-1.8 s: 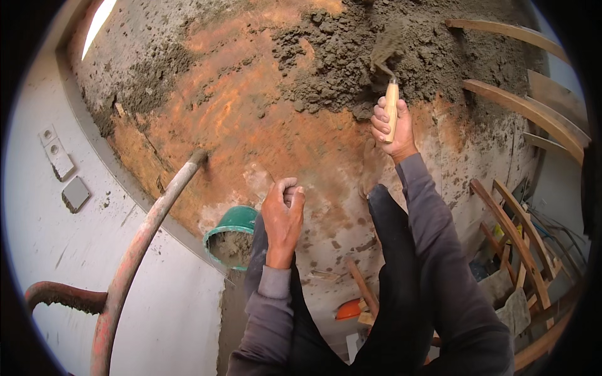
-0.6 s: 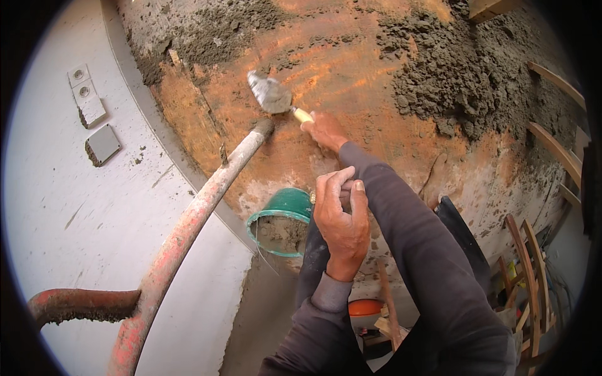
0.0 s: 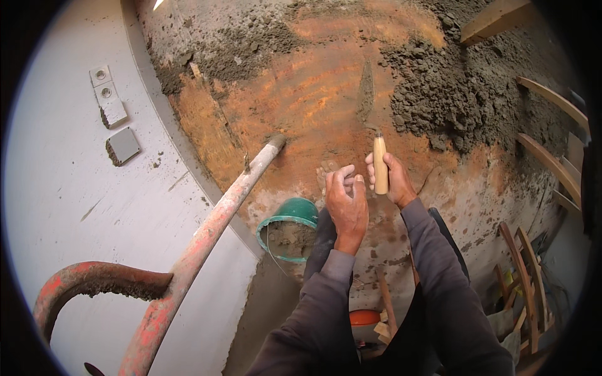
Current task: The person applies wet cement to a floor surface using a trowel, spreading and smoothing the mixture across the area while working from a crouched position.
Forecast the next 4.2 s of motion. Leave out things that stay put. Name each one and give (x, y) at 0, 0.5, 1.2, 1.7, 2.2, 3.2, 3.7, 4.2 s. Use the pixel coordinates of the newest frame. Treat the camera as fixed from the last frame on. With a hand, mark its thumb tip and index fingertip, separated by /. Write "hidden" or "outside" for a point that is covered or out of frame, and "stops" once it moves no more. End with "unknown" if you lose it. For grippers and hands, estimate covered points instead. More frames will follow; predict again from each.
wooden-handled trowel: (371, 127) (388, 131) (305, 79) (174, 72) (186, 74) (216, 64) (322, 77) (213, 105)
left hand: (360, 177)/(354, 169) (372, 177)/(364, 173) (323, 84)/(327, 99) (193, 83)/(188, 90) (201, 91)/(197, 91) (237, 78)/(227, 79) (333, 102)/(322, 99) (232, 103)/(234, 110)
right hand: (384, 153)/(373, 161) (396, 155)/(389, 161) (393, 186)/(389, 160) (403, 172)/(397, 158) (412, 157)/(402, 146) (415, 168)/(406, 156) (421, 169)/(413, 158) (427, 170)/(419, 160)

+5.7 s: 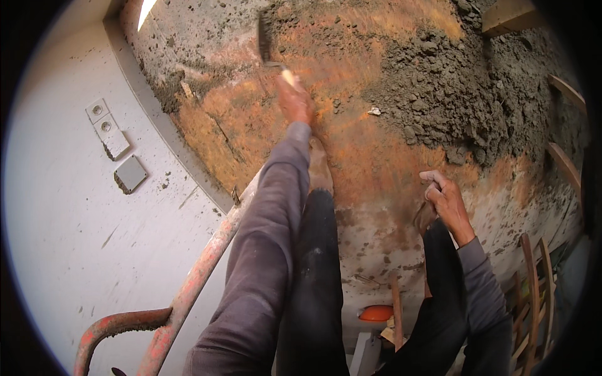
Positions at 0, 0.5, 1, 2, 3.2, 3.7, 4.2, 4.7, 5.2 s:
wooden-handled trowel: (267, 60) (281, 63) (168, 136) (165, 121) (159, 119) (162, 106) (157, 100) (189, 81) (169, 66)
left hand: (297, 77)/(290, 79) (310, 85)/(305, 84) (182, 131)/(186, 133) (178, 120)/(179, 120) (176, 117)/(173, 122) (175, 115)/(175, 115) (170, 106)/(172, 105) (205, 101)/(195, 93) (187, 78)/(184, 77)
right hand: (430, 193)/(424, 179) (430, 190)/(424, 176) (414, 180)/(406, 168) (413, 171)/(405, 160) (421, 168)/(415, 157) (412, 164)/(406, 154) (416, 160)/(409, 150) (409, 166)/(403, 154) (428, 169)/(422, 158)

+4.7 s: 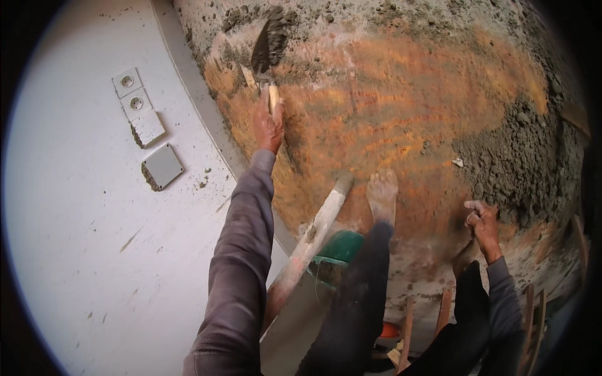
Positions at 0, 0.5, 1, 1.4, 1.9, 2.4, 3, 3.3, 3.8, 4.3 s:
wooden-handled trowel: (262, 68) (234, 43) (359, 63) (301, 9) (414, 81) (255, 76) (305, 99) (261, 103) (380, 92) (433, 102)
left hand: (279, 97)/(267, 84) (256, 63)/(250, 59) (365, 110)/(351, 86) (320, 38)/(308, 26) (408, 133)/(399, 109) (280, 96)/(263, 89) (336, 127)/(320, 117) (291, 121)/(279, 117) (382, 139)/(370, 117) (429, 140)/(420, 125)
right hand: (471, 218)/(466, 204) (483, 224)/(480, 211) (474, 250)/(469, 230) (476, 294)/(473, 273) (468, 295)/(467, 273) (472, 298)/(470, 277) (467, 295)/(465, 275) (468, 296)/(466, 274) (465, 293)/(464, 275) (472, 301)/(473, 284)

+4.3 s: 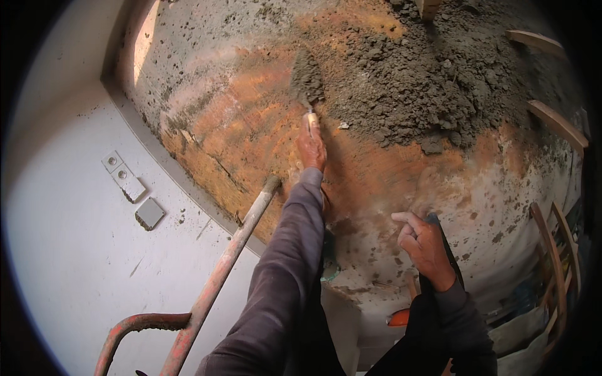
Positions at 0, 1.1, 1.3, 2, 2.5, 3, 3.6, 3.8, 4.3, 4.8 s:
wooden-handled trowel: (307, 94) (379, 64) (423, 68) (319, 134) (377, 104) (444, 86) (413, 161) (370, 142) (404, 85) (379, 146)
left hand: (315, 122)/(308, 116) (382, 93)/(373, 82) (423, 108)/(415, 87) (318, 160)/(318, 165) (377, 124)/(367, 133) (437, 122)/(431, 98) (416, 222)/(414, 189) (354, 223)/(347, 203) (351, 203)/(347, 187) (350, 196)/(344, 182)
right hand: (405, 236)/(398, 218) (435, 237)/(429, 216) (433, 235)/(428, 216) (427, 234)/(423, 215) (428, 234)/(422, 214) (428, 220)/(425, 205) (412, 192)/(411, 184) (381, 177)/(386, 167) (397, 104)/(398, 103) (385, 178)/(387, 169)

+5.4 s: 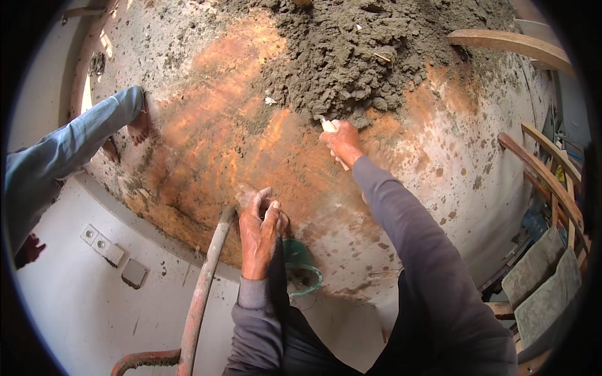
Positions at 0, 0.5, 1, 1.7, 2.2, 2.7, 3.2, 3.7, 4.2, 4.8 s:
wooden-handled trowel: (318, 115) (315, 126) (308, 96) (264, 105) (245, 114) (195, 64) (238, 54) (266, 75) (342, 133) (441, 144)
left hand: (274, 204)/(271, 192) (275, 204)/(270, 191) (272, 203)/(268, 191) (266, 200)/(261, 185) (250, 192)/(246, 179) (233, 178)/(228, 166) (246, 180)/(240, 166) (266, 186)/(259, 174) (275, 194)/(271, 183) (294, 225)/(290, 214)
right hand: (322, 137)/(329, 130) (329, 152)/(330, 145) (314, 116)/(318, 114) (276, 127)/(281, 118) (259, 144)/(264, 136) (215, 80)/(222, 73) (252, 78)/(259, 74) (276, 106)/(272, 114) (380, 165)/(382, 165) (418, 145)/(419, 148)

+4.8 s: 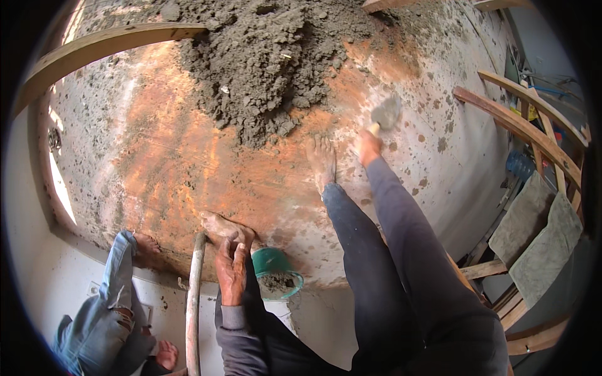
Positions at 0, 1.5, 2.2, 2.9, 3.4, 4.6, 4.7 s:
wooden-handled trowel: (383, 119) (352, 68) (371, 29) (375, 70) (339, 111) (122, 173) (120, 158)
left hand: (242, 245)/(238, 235) (256, 256)/(252, 248) (257, 280)/(251, 268) (266, 274)/(258, 263) (250, 298)/(235, 278) (213, 214)/(216, 202) (207, 220)/(212, 211)
right hand: (359, 127)/(361, 130) (367, 103)/(371, 95) (373, 78)/(383, 65) (383, 108)/(390, 97) (375, 138)/(373, 132) (140, 171)/(139, 160) (137, 156)/(139, 144)

